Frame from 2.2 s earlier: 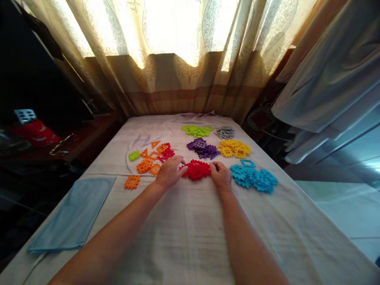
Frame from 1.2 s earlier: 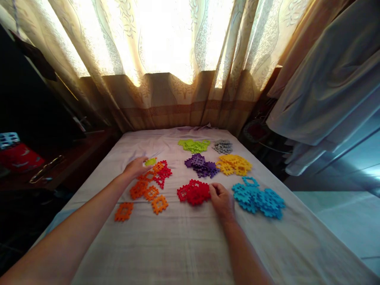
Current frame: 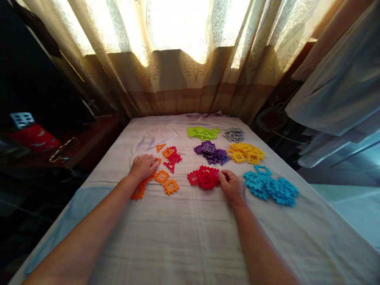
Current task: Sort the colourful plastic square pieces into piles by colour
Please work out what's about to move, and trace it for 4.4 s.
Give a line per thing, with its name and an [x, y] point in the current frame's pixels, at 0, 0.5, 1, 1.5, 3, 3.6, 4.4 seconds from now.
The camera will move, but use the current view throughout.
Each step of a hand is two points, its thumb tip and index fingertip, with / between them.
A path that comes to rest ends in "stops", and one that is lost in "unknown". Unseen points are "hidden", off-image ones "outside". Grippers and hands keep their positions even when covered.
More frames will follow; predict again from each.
red triangle piece: [170, 166] [170, 167] [184, 160] [193, 168] hidden hidden hidden
left hand: [156, 164]/[158, 161] [167, 169]/[166, 166] [177, 165]/[175, 165] [187, 167]/[185, 167] [199, 166]/[197, 162] [178, 157]/[177, 152] [167, 154]/[168, 154]

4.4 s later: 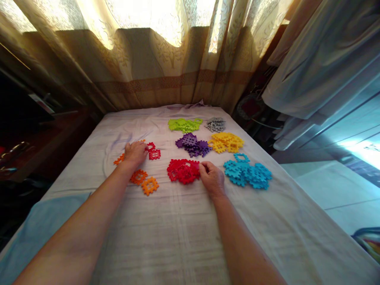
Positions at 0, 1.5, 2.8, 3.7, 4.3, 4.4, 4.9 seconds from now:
pile of red pieces: [183, 171] [183, 171] [168, 165] [156, 139] [160, 141] stops
left hand: [146, 151]/[148, 151] [158, 159]/[155, 151] [149, 191]/[147, 178] [151, 192]/[149, 179] [150, 193]/[149, 179] [150, 193]/[150, 180] [131, 203]/[130, 189]
right hand: [200, 165]/[199, 167] [200, 165]/[198, 166] [166, 180]/[169, 160] [149, 145]/[156, 133] [129, 159]/[130, 155] [129, 161]/[130, 159] [155, 172]/[150, 167]

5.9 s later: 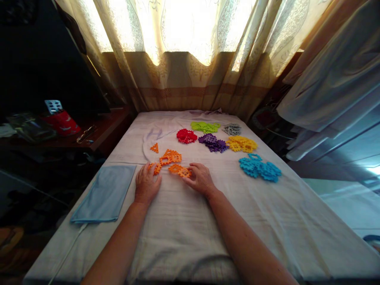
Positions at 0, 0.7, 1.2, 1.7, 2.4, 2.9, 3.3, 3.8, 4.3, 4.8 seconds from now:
orange square piece: [185, 172] [203, 162] [203, 163] [203, 163] [203, 163] [203, 163] [203, 163] [203, 163] hidden hidden
orange square piece: [175, 169] [175, 169] [176, 171] [179, 172] [209, 162] [210, 162] [210, 162] [210, 162] hidden hidden
orange square piece: [157, 169] [157, 169] [157, 169] [157, 169] [155, 169] [155, 168] [155, 168] [177, 174] [197, 163] [200, 164]
left hand: [158, 176]/[155, 165] [167, 181]/[170, 173] [169, 182]/[174, 175] [171, 183]/[176, 177] [157, 175]/[150, 166] [156, 174]/[151, 167] [156, 173]/[150, 166] [172, 181]/[173, 170] [160, 174]/[153, 162] [155, 174]/[147, 165]
right hand: [184, 177]/[187, 171] [199, 166]/[205, 158] [178, 180]/[178, 170] [178, 178]/[181, 175] [207, 165]/[210, 161] [208, 164]/[211, 159] [208, 163]/[207, 159] [185, 172]/[183, 168] [199, 163]/[199, 159] [208, 161]/[209, 155]

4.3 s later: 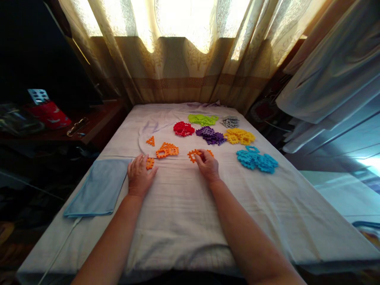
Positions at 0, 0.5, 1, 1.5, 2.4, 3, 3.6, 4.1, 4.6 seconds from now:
orange square piece: [150, 163] [148, 163] [152, 160] [171, 167] [202, 154] hidden hidden hidden hidden
orange open square frame: [161, 153] [161, 153] [161, 153] [161, 153] [161, 153] [161, 153] [178, 162] [180, 163] [213, 153]
left hand: [156, 167]/[149, 155] [151, 168]/[143, 158] [155, 166]/[146, 154] [170, 175]/[169, 159] [161, 168]/[162, 157] [159, 158]/[159, 155] [175, 168]/[177, 165] [176, 170]/[178, 166] [169, 166]/[171, 159]
right hand: [196, 156]/[195, 152] [205, 154]/[206, 148] [200, 155]/[196, 153] [177, 166]/[175, 164] [210, 153]/[208, 154] [213, 153]/[210, 152] [185, 161]/[184, 159] [185, 161]/[183, 159] [218, 151]/[214, 150]

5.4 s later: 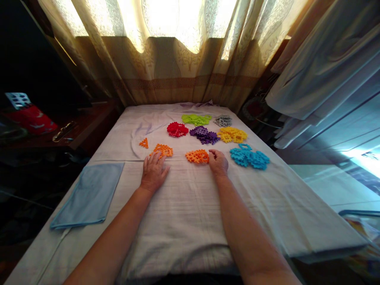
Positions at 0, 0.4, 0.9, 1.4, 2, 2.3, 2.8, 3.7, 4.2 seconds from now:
orange square piece: [167, 151] [167, 152] [171, 158] [191, 150] [190, 148] [190, 148] hidden hidden hidden
orange square piece: hidden hidden [154, 156] [154, 156] [155, 156] [158, 155] [191, 151] hidden hidden
orange open square frame: hidden hidden hidden [166, 151] [166, 151] [166, 151] [166, 151] [169, 154] [198, 152]
left hand: [167, 167]/[166, 157] [169, 162]/[168, 157] [172, 163]/[171, 163] [191, 153]/[191, 151] [157, 159]/[156, 156] [160, 160]/[160, 158] [192, 153]/[192, 151] [170, 158]/[169, 158] [196, 151]/[196, 149]

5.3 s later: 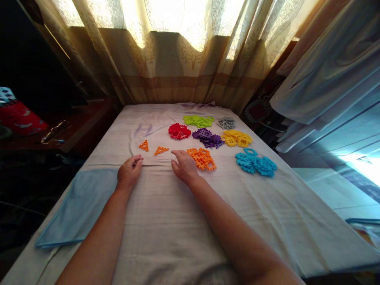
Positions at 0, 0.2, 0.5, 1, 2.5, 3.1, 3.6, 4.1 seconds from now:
orange triangle piece: [161, 150] [158, 152] [156, 155] [190, 149] hidden hidden hidden hidden
orange triangle piece: [144, 146] [144, 146] [144, 146] [144, 146] [181, 143] [186, 150] stops
left hand: [141, 161]/[143, 159] [139, 160]/[141, 158] [140, 160]/[142, 158] [140, 161]/[142, 159] [134, 158]/[136, 156] [140, 162]/[142, 160] [148, 171]/[149, 169] [148, 171]/[149, 168]
right hand: [174, 160]/[170, 152] [162, 157]/[159, 145] [158, 155]/[159, 153] [191, 150]/[192, 143] [181, 148]/[182, 147] [221, 160]/[219, 156] [236, 156]/[233, 151] [251, 156]/[246, 154]

